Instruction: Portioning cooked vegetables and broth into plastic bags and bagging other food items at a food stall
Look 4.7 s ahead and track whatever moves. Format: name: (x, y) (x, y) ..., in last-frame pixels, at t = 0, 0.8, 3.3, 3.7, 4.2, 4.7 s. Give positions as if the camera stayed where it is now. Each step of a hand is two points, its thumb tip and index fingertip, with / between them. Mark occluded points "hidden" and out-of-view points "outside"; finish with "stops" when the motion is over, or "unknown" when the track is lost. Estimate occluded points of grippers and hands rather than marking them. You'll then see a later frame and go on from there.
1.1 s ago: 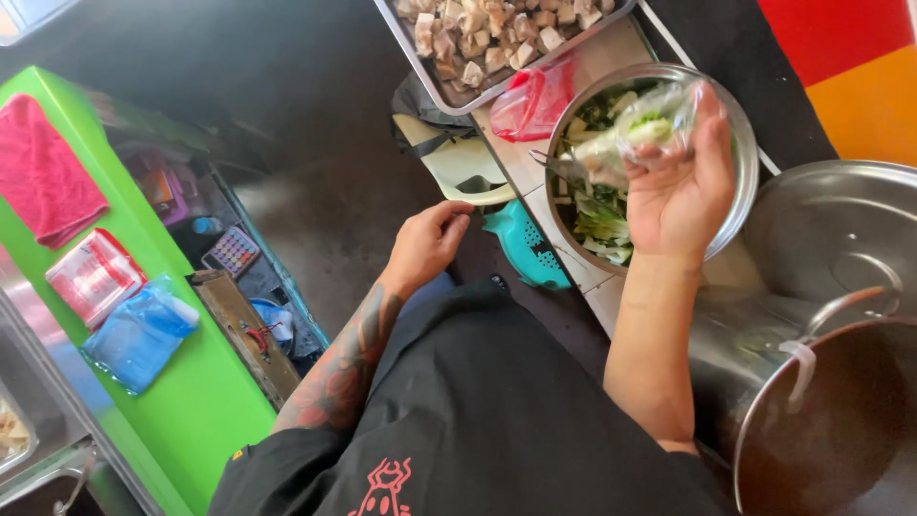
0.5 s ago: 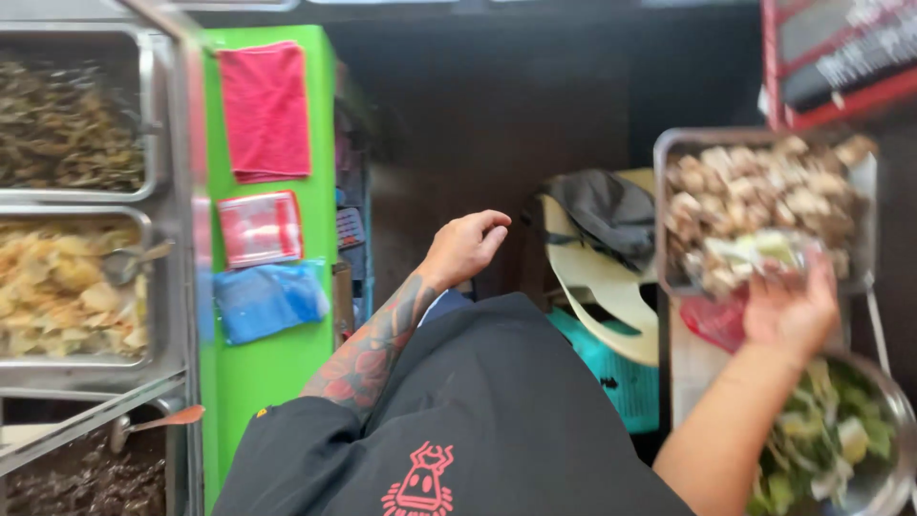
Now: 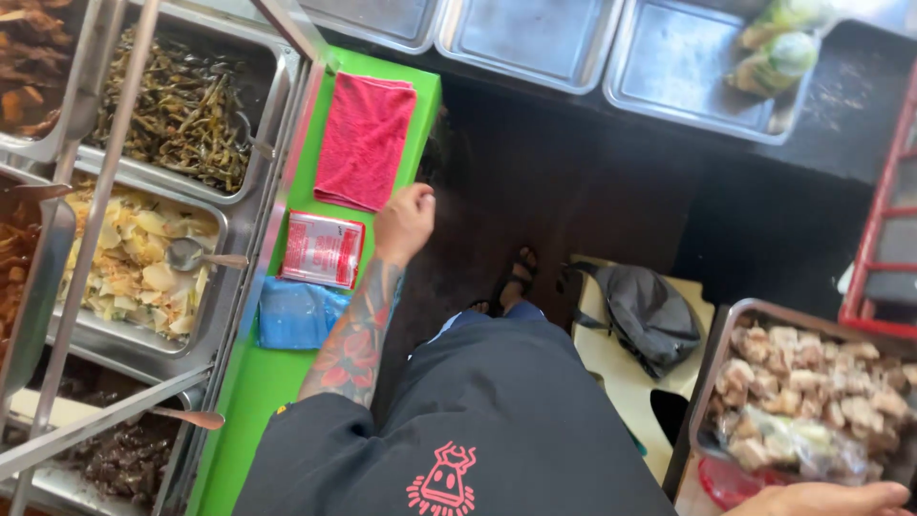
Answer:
pink cloth: (364, 140) (364, 133) outside stops
left hand: (427, 198)/(430, 192) (373, 123)/(363, 142) outside outside outside outside
right hand: (902, 487)/(890, 477) (403, 135)/(385, 118) outside outside outside outside

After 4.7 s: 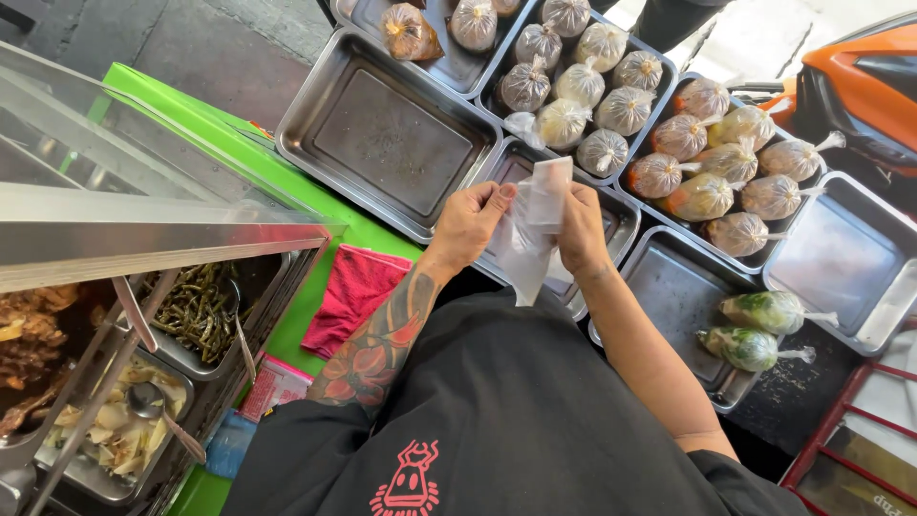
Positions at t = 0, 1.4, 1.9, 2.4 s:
white plastic carrier bag: (530, 229) (587, 209) (591, 188) (562, 106)
tied bag of brown stew: (410, 32) (416, 30) (415, 17) (523, 141)
left hand: (512, 188)/(508, 217) (436, 14)/(388, 19) (418, 9)/outside (507, 131)/(511, 101)
right hand: (551, 178)/(541, 203) (618, 225)/(614, 220) (610, 195)/(607, 201) (575, 125)/(561, 116)

